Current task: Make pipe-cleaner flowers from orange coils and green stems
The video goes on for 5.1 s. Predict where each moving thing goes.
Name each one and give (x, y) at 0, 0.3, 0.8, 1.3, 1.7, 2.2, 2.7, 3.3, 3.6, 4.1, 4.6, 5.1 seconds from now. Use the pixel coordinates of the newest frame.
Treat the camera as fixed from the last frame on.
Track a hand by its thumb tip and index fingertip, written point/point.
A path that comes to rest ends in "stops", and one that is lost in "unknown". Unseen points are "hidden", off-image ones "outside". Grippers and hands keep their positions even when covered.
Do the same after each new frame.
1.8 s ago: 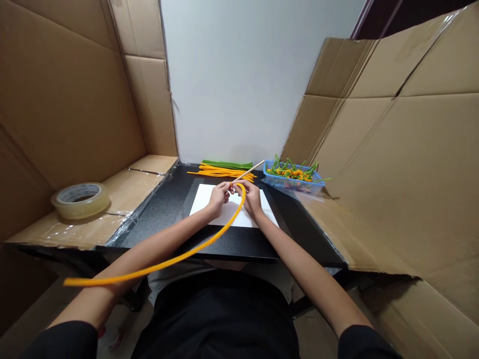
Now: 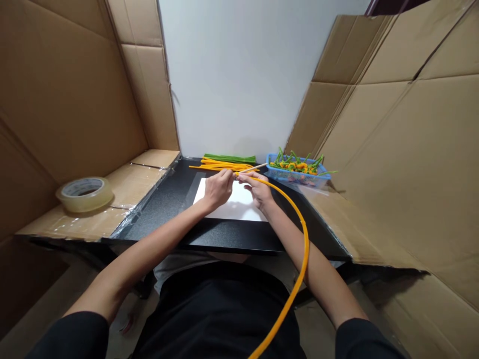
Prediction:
orange pipe cleaner: (305, 227) (300, 221) (299, 213) (284, 215) (282, 216) (292, 218) (303, 205) (300, 211) (294, 207) (293, 200) (295, 198) (274, 176)
thin wooden stick: (249, 170) (256, 170) (253, 204) (238, 178) (248, 171) (257, 167) (241, 181) (260, 176) (253, 209) (246, 172) (259, 190) (241, 178)
left hand: (234, 175)/(232, 183) (238, 172)/(231, 183) (236, 196)/(226, 196) (235, 183)/(231, 187) (232, 172)/(228, 183) (237, 174)/(228, 182) (234, 181)/(228, 187) (240, 178)/(230, 186) (238, 199)/(227, 201) (230, 171)/(225, 182) (239, 185)/(228, 191) (232, 178)/(225, 185)
right hand: (239, 175)/(240, 177) (240, 177)/(241, 177) (239, 194)/(240, 194) (238, 177)/(239, 180) (239, 175)/(239, 176) (240, 177)/(241, 181) (239, 179)/(243, 184) (243, 184)/(245, 184) (242, 195)/(242, 195) (240, 175)/(237, 177) (242, 181)/(244, 184) (243, 178)/(241, 178)

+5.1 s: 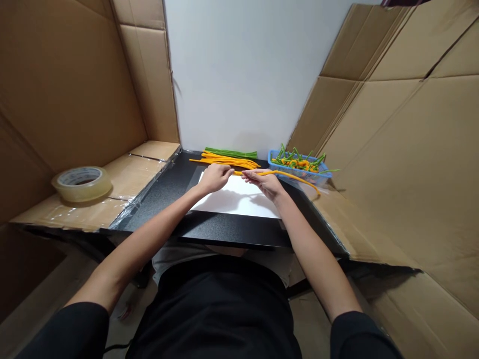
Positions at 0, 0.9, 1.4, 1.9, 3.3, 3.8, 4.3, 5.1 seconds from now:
orange pipe cleaner: (277, 173) (266, 174) (279, 180) (266, 173) (265, 172) (273, 173) (273, 175) (271, 177)
thin wooden stick: (243, 174) (254, 198) (246, 167) (256, 186) (252, 190) (242, 167) (239, 168) (260, 176)
left hand: (234, 173)/(226, 179) (239, 191)/(226, 190) (229, 165)/(224, 177) (239, 177)/(224, 182) (240, 184)/(228, 187) (226, 163)/(221, 175) (230, 166)/(223, 176) (239, 172)/(226, 178)
right hand: (246, 173)/(243, 173) (244, 186)/(247, 182) (244, 173)/(243, 171) (243, 179)/(246, 181) (247, 181)/(249, 181) (246, 172)/(250, 170) (242, 175)/(242, 170) (246, 177)/(248, 175)

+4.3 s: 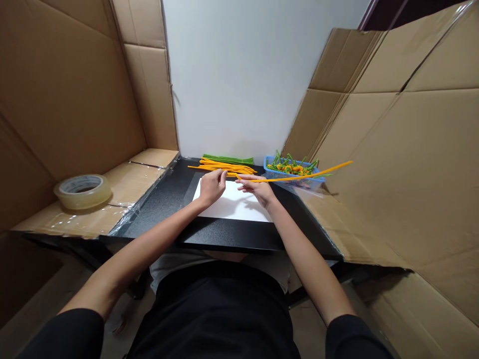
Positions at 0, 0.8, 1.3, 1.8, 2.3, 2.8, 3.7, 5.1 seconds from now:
orange pipe cleaner: (268, 181) (266, 182) (257, 178) (250, 186) (247, 184) (249, 181) (248, 197) (247, 183)
thin wooden stick: (236, 175) (256, 181) (238, 182) (233, 167) (250, 183) (242, 188) (249, 200) (241, 184)
left hand: (227, 173)/(221, 182) (235, 178)/(224, 184) (227, 178)/(220, 186) (215, 168)/(213, 176) (232, 175)/(218, 181) (231, 184)/(221, 189) (235, 191)/(222, 191) (230, 179)/(218, 185)
right hand: (239, 181)/(238, 176) (243, 183)/(245, 180) (246, 176)/(247, 176) (236, 186)/(234, 190) (246, 182)/(247, 188) (254, 171)/(252, 179) (248, 184)/(248, 191) (253, 174)/(250, 184)

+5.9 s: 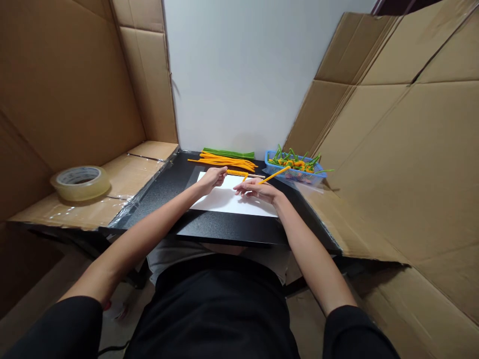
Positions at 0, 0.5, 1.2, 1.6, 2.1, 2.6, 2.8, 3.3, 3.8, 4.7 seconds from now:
orange pipe cleaner: (245, 176) (248, 177) (245, 188) (244, 187) (242, 185) stops
thin wooden stick: (245, 175) (250, 176) (240, 189) stops
left hand: (229, 167)/(222, 175) (232, 173)/(219, 179) (237, 190)/(226, 195) (237, 189)/(238, 182) (235, 186)/(233, 188) (238, 186)/(231, 190) (237, 186)/(231, 191) (238, 187)/(234, 191) (236, 189)/(234, 191) (233, 189)/(234, 192)
right hand: (240, 185)/(235, 188) (253, 171)/(249, 183) (244, 188)/(245, 189) stops

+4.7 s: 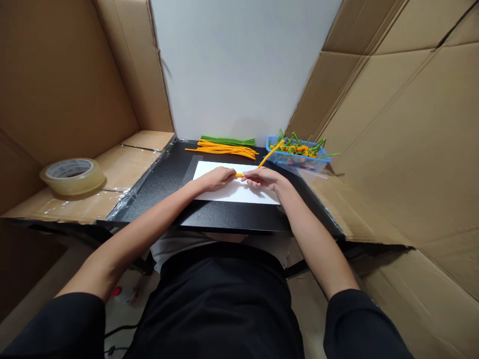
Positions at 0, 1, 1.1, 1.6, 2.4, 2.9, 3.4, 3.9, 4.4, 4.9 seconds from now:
orange pipe cleaner: (240, 176) (241, 175) (240, 175) (242, 176) (237, 162) (240, 160) (238, 162) (238, 156) (236, 158) (241, 170)
thin wooden stick: (239, 176) (239, 175) (239, 175) (241, 176) (240, 161) (239, 160) (239, 162) (237, 161) (241, 153) (248, 170)
left hand: (233, 178)/(235, 180) (236, 177)/(233, 182) (236, 177)/(233, 182) (237, 175)/(236, 183) (232, 164)/(234, 174) (231, 163)/(232, 166) (231, 167)/(232, 169) (229, 166)/(231, 167) (232, 162)/(232, 164) (235, 174)/(231, 176)
right hand: (243, 175)/(243, 178) (243, 175)/(241, 178) (242, 175)/(242, 178) (243, 171)/(243, 177) (241, 158)/(245, 166) (244, 157)/(248, 159) (239, 160)/(240, 161) (234, 159)/(238, 161) (240, 159)/(241, 159) (239, 169)/(240, 171)

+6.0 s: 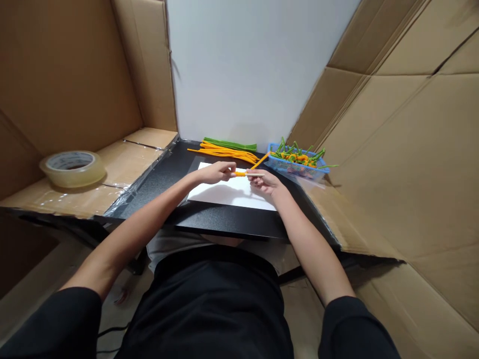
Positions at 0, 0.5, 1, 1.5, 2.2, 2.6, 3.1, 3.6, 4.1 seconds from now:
orange pipe cleaner: (242, 175) (239, 164) (241, 180) (238, 160) (237, 158) (242, 181) (245, 179) (239, 162) (244, 179)
thin wooden stick: (248, 175) (244, 162) (245, 181) (243, 158) (240, 157) (243, 182) (247, 180) (242, 163) (247, 180)
left hand: (234, 175)/(231, 177) (229, 166)/(232, 164) (230, 177)/(230, 178) (229, 163)/(228, 165) (226, 163)/(228, 163) (230, 178)/(230, 178) (233, 175)/(232, 179) (227, 165)/(228, 166) (230, 176)/(232, 179)
right hand: (244, 172)/(248, 174) (244, 166)/(244, 168) (243, 177)/(249, 177) (242, 173)/(244, 174) (243, 177)/(244, 175) (251, 177)/(253, 179) (253, 179)/(257, 180) (244, 167)/(243, 173) (252, 183)/(256, 188)

